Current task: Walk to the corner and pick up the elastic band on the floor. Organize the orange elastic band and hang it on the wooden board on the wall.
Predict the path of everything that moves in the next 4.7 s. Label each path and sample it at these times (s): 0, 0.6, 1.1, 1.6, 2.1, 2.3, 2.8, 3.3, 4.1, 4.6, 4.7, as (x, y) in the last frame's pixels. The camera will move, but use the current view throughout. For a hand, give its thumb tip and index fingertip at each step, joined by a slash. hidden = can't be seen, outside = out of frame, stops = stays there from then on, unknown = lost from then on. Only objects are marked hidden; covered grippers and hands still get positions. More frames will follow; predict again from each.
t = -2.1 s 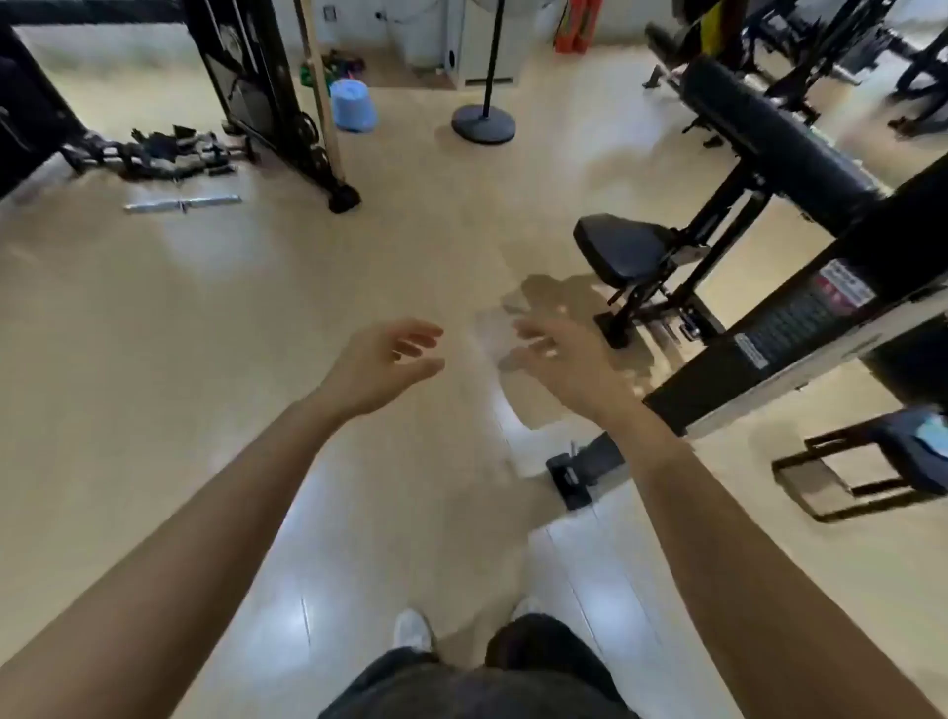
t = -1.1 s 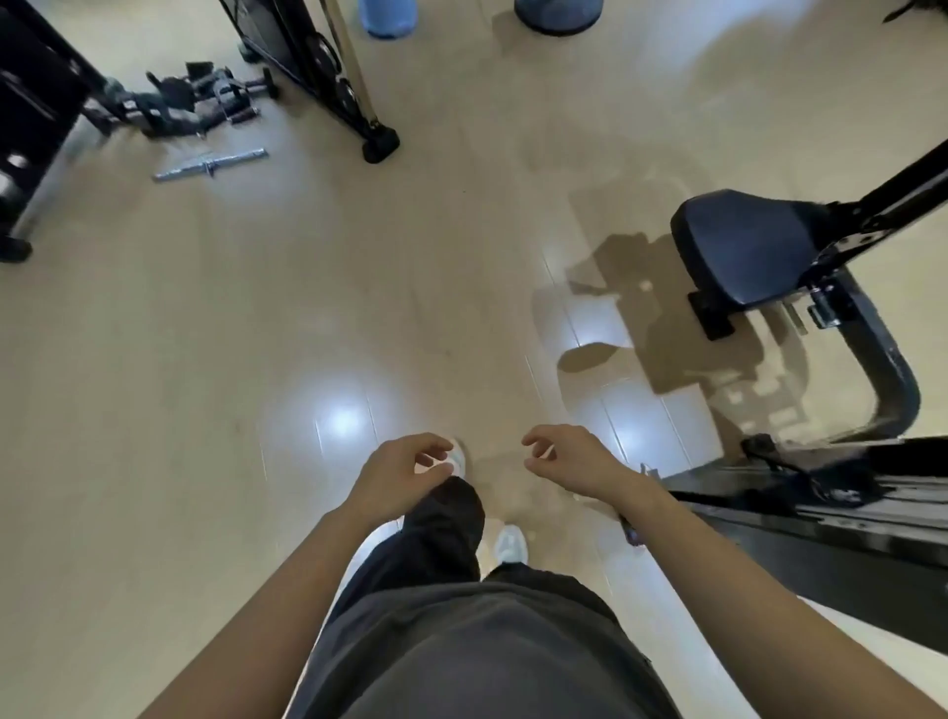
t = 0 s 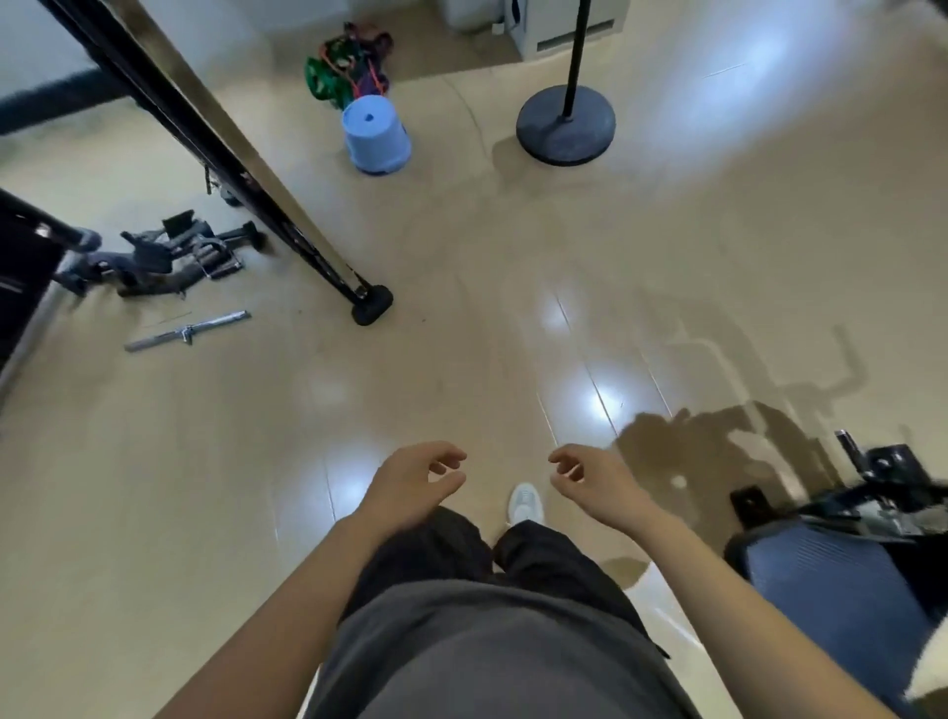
orange elastic band: (353, 62) (353, 62) (353, 62) (353, 62) (353, 62) (353, 62) (353, 62) (353, 62) (331, 62) outside outside
left hand: (460, 475)/(465, 461) (441, 224)/(444, 223) (414, 67)/(414, 70) outside outside outside outside outside (324, 51)/(325, 54) outside outside
right hand: (553, 475)/(549, 462) (516, 216)/(515, 216) (474, 63)/(472, 65) outside outside outside outside outside (350, 51)/(351, 52) outside outside

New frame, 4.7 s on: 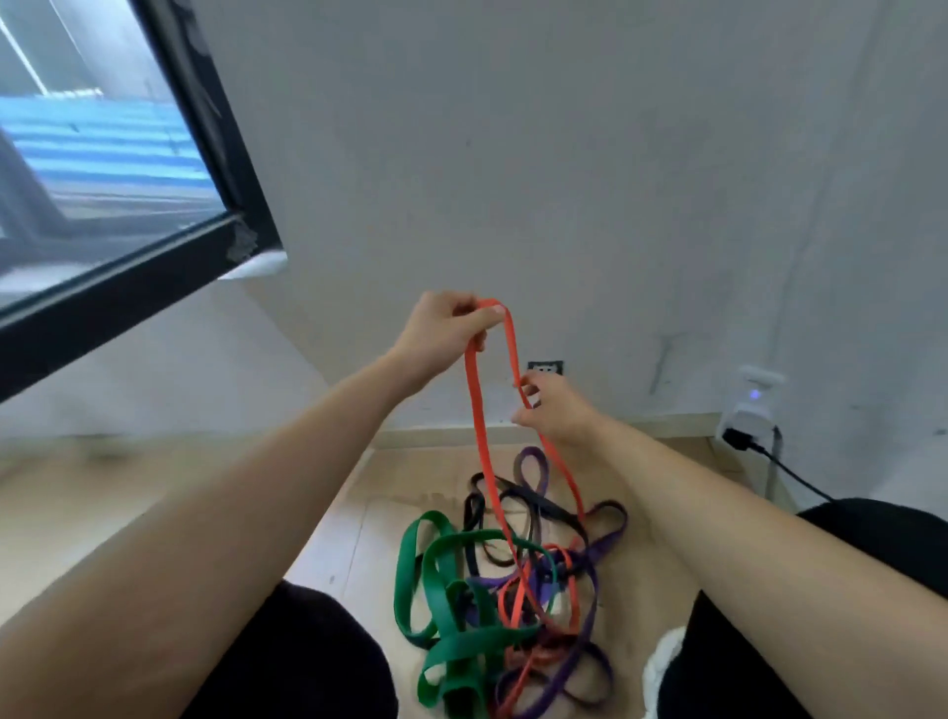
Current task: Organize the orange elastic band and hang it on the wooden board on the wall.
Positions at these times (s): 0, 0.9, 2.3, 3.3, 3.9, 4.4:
orange elastic band: (487, 452) (488, 368) (572, 359) (470, 361) (481, 366) (490, 351)
left hand: (497, 313)/(489, 332) (438, 297)/(437, 312) (580, 361)/(571, 340) (493, 329)/(491, 325) (502, 317)/(509, 314) (505, 348)/(504, 345)
right hand: (513, 414)/(514, 393) (555, 387)/(546, 383) (543, 282)/(551, 289) (616, 317)/(612, 314) (506, 340)/(501, 312) (525, 270)/(526, 276)

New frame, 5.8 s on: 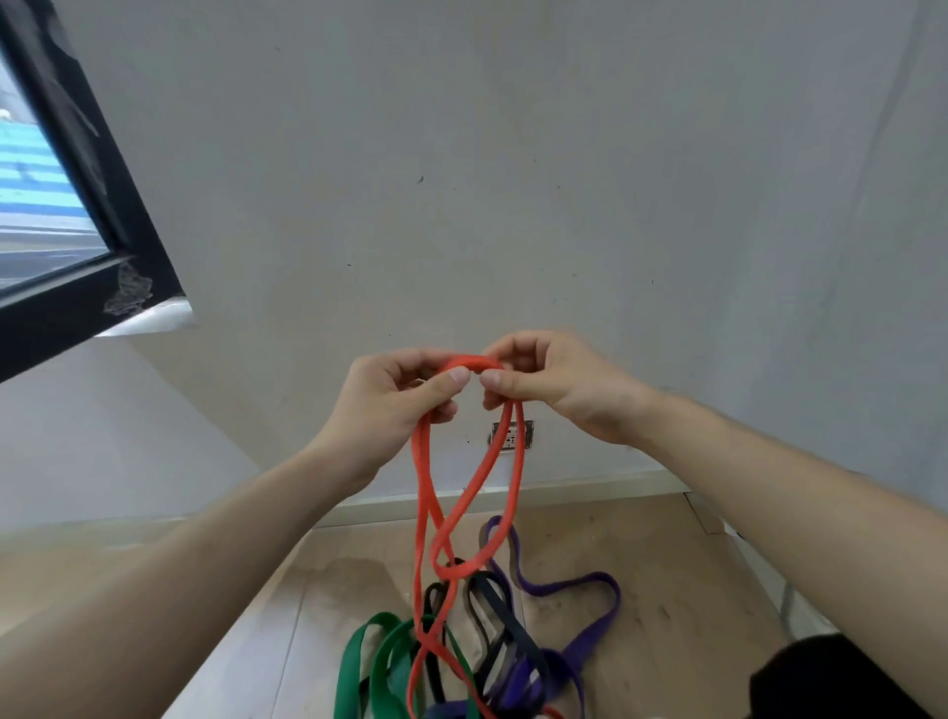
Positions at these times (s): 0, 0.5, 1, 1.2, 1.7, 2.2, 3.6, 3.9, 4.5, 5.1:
orange elastic band: (462, 445) (468, 377) (472, 343) (464, 355) (456, 440) (476, 342) (513, 491) (506, 440) (507, 487) (506, 420)
left hand: (462, 376)/(471, 367) (474, 401)/(480, 388) (448, 355)/(447, 332) (456, 362)/(458, 338) (475, 387)/(470, 364) (469, 368)/(464, 360) (493, 450)/(499, 418) (497, 445)/(505, 424) (483, 419)/(496, 416) (505, 439)/(509, 431)
right hand: (484, 380)/(476, 370) (535, 294)/(534, 290) (561, 360)/(557, 357) (531, 418)/(522, 402) (499, 324)/(494, 315) (566, 306)/(558, 297) (546, 336)/(528, 328) (561, 328)/(550, 321) (512, 406)/(497, 399) (557, 327)/(544, 329)

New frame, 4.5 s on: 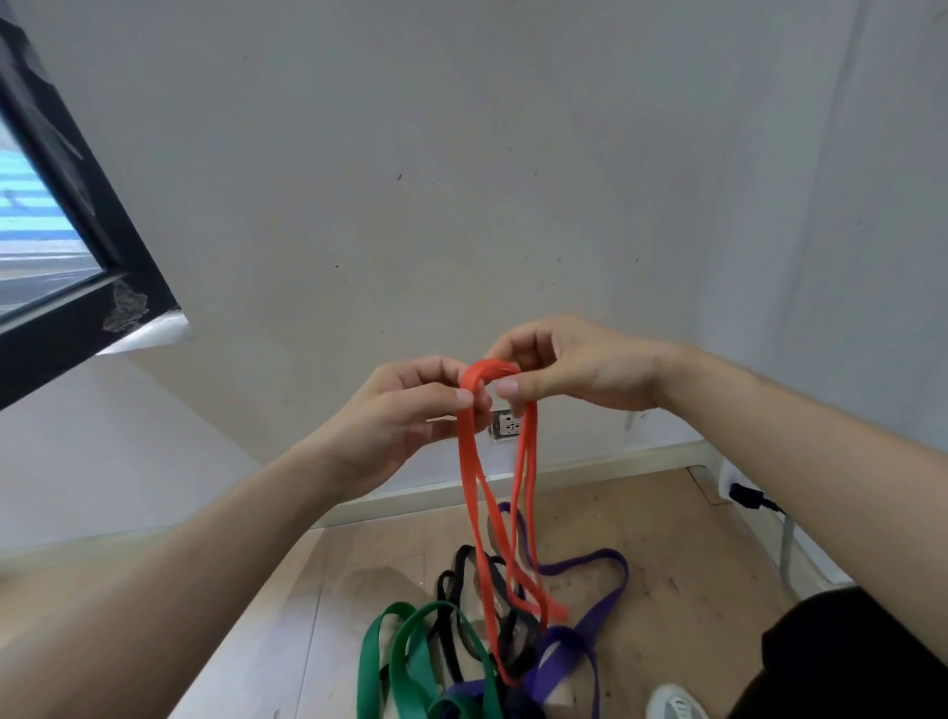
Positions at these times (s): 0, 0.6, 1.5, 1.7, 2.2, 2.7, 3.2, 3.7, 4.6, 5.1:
orange elastic band: (496, 467) (491, 403) (500, 393) (505, 406) (494, 401) (509, 387) (491, 432) (506, 371) (483, 373) (494, 365)
left hand: (469, 404)/(482, 401) (490, 421)/(495, 413) (484, 390)/(490, 390) (493, 389)/(500, 387) (488, 398)/(517, 404) (476, 403)/(503, 416) (476, 393)/(506, 406) (478, 396)/(506, 408) (458, 380)/(491, 392) (463, 379)/(488, 391)
right hand: (496, 389)/(483, 385) (534, 311)/(524, 314) (548, 332)/(536, 335) (539, 353)/(530, 352) (543, 348)/(531, 344) (560, 391)/(543, 375) (525, 357)/(510, 356) (572, 297)/(558, 293) (533, 304)/(518, 303) (568, 318)/(550, 310)

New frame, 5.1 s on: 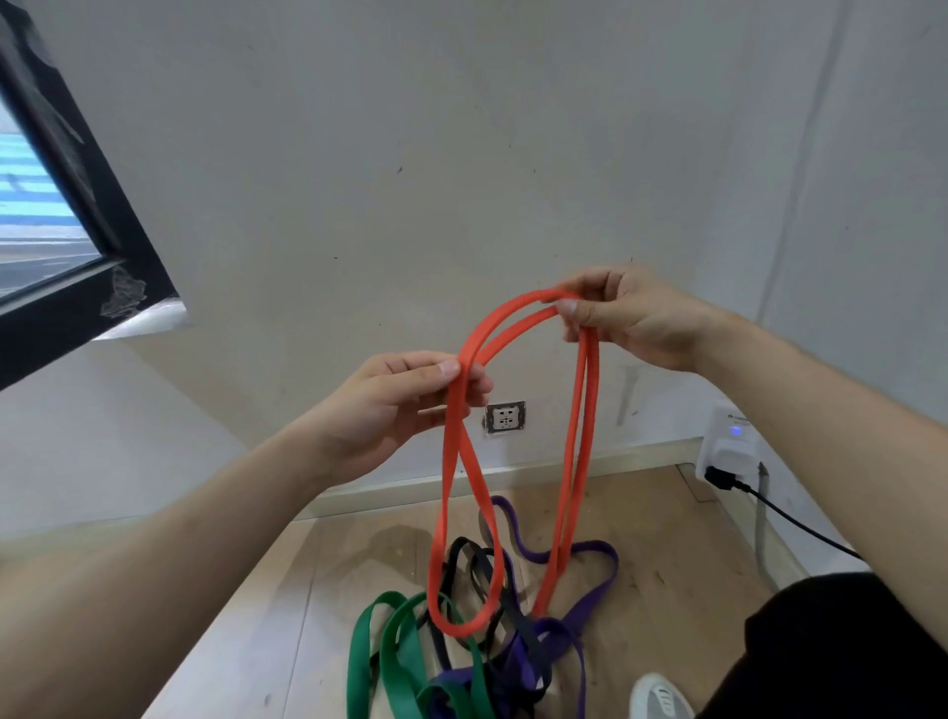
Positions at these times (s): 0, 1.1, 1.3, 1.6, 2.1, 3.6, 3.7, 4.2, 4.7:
orange elastic band: (489, 356) (494, 332) (498, 344) (531, 439) (553, 425) (591, 421) (580, 435) (540, 448) (513, 399)
left hand: (458, 367)/(482, 380) (456, 367)/(479, 374) (449, 362)/(471, 371) (456, 361)/(479, 370) (457, 453)/(459, 444) (396, 444)/(418, 423) (420, 433)/(434, 404) (474, 376)/(481, 372) (371, 328)/(383, 326)
right hand: (561, 311)/(545, 304) (533, 297)/(520, 296) (520, 362)/(501, 341) (484, 355)/(472, 354) (504, 321)/(499, 329) (549, 331)/(543, 336) (533, 344)/(527, 345) (506, 401)/(491, 382) (521, 427)/(513, 428)

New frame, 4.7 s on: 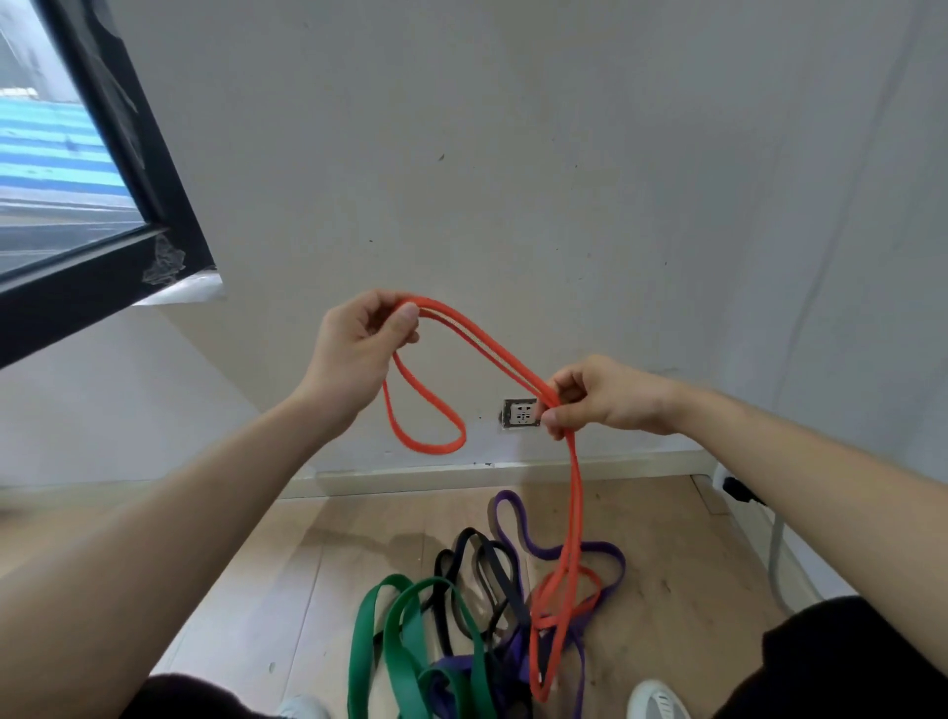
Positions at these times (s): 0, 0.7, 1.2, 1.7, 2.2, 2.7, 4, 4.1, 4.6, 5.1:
orange elastic band: (541, 393) (516, 456) (489, 299) (523, 441) (530, 419) (520, 387) (513, 380) (518, 363) (494, 412) (516, 204)
left hand: (406, 311)/(418, 310) (509, 358)/(502, 369) (438, 307)/(441, 318) (503, 339)/(507, 331) (557, 425)/(546, 387) (516, 447)/(515, 438) (508, 416)/(506, 408) (504, 411)/(499, 403) (512, 362)/(516, 345) (499, 210)/(495, 183)
right hand: (546, 421)/(538, 421) (508, 371)/(510, 374) (548, 381)/(546, 381) (531, 307)/(520, 291) (546, 278)/(543, 255) (644, 223)/(652, 199) (537, 362)/(537, 362) (556, 339)/(556, 341) (523, 393)/(509, 362) (532, 228)/(531, 191)

